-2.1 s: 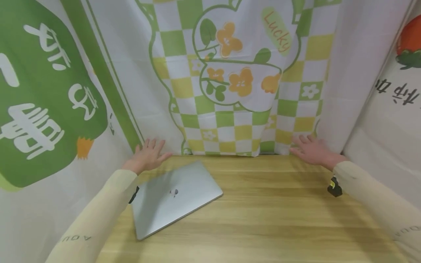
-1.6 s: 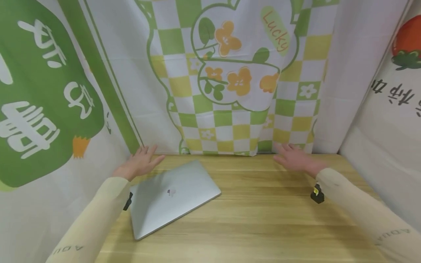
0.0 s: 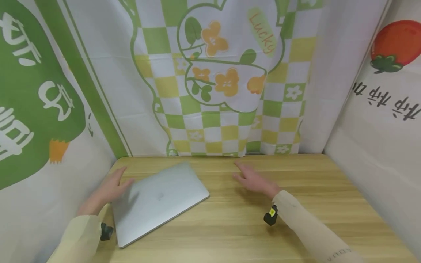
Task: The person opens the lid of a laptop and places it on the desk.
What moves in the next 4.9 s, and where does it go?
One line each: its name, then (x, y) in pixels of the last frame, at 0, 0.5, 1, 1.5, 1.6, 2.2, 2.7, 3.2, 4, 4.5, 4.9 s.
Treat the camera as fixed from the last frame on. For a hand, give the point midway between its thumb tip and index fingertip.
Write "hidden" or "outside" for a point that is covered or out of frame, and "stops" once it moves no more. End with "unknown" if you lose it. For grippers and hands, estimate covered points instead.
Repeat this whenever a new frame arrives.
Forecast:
left hand: (128, 171) (120, 177) (115, 180) (118, 178) (118, 178) (115, 190) (115, 193) (115, 194) (115, 194) (120, 194) (122, 194)
right hand: (228, 166) (218, 172) (205, 177) (199, 178) (198, 178) (194, 179) (196, 179) (197, 183) (197, 185) (200, 185) (201, 185)

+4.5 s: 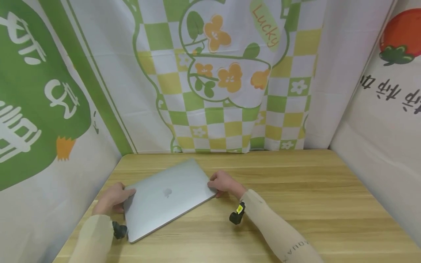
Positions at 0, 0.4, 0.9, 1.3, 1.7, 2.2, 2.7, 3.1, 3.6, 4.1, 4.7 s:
silver laptop: (168, 195) (169, 195) (172, 196) (175, 197) (177, 197) (181, 197) (184, 197) (186, 197) (189, 197) (192, 198) (196, 198)
left hand: (126, 190) (127, 191) (131, 190) (134, 191) (136, 190) (139, 190) (142, 190) (144, 190) (147, 190) (151, 189) (155, 188)
right hand: (204, 182) (205, 182) (209, 183) (212, 185) (214, 185) (217, 185) (220, 185) (221, 185) (225, 187) (228, 188) (232, 190)

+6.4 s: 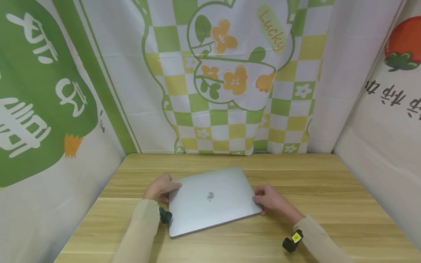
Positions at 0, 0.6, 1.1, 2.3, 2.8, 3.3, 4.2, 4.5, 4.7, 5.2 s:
silver laptop: (210, 199) (214, 199) (217, 200) (226, 201) (231, 202) (234, 204) (240, 207) stops
left hand: (172, 185) (176, 183) (179, 182) (188, 181) (193, 179) (198, 181) (203, 182) stops
right hand: (246, 197) (251, 197) (253, 198) (262, 202) (268, 205) (271, 207) (277, 209) (280, 209) (280, 209) (279, 206)

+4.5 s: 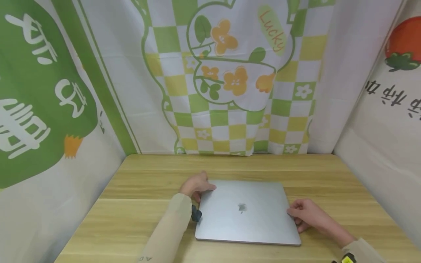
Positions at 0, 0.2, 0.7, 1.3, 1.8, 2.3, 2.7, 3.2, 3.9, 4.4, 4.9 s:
left hand: (206, 183) (206, 183) (204, 183) (200, 186) (198, 193) (198, 207) (196, 216) (196, 225) (196, 225) (195, 221) (196, 221)
right hand: (280, 210) (280, 210) (279, 206) (276, 207) (272, 209) (254, 215) (247, 224) (242, 229) (237, 232) stops

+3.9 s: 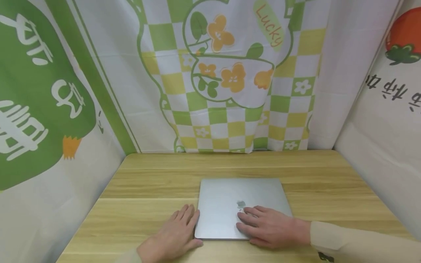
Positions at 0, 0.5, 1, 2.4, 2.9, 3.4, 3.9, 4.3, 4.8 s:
right hand: (236, 230) (236, 230) (235, 227) (236, 228) (237, 226) (237, 224) (237, 221) (237, 217) (236, 212)

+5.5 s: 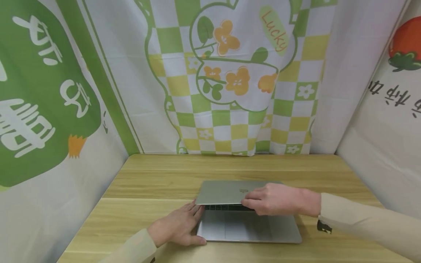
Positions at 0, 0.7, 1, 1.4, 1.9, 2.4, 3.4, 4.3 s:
silver laptop: (245, 206) (245, 205) (245, 205) (245, 204) (245, 201) (246, 198) (246, 194) (246, 192)
right hand: (241, 203) (241, 182) (243, 180) (246, 177) (246, 168) (246, 162) (245, 151) (248, 144)

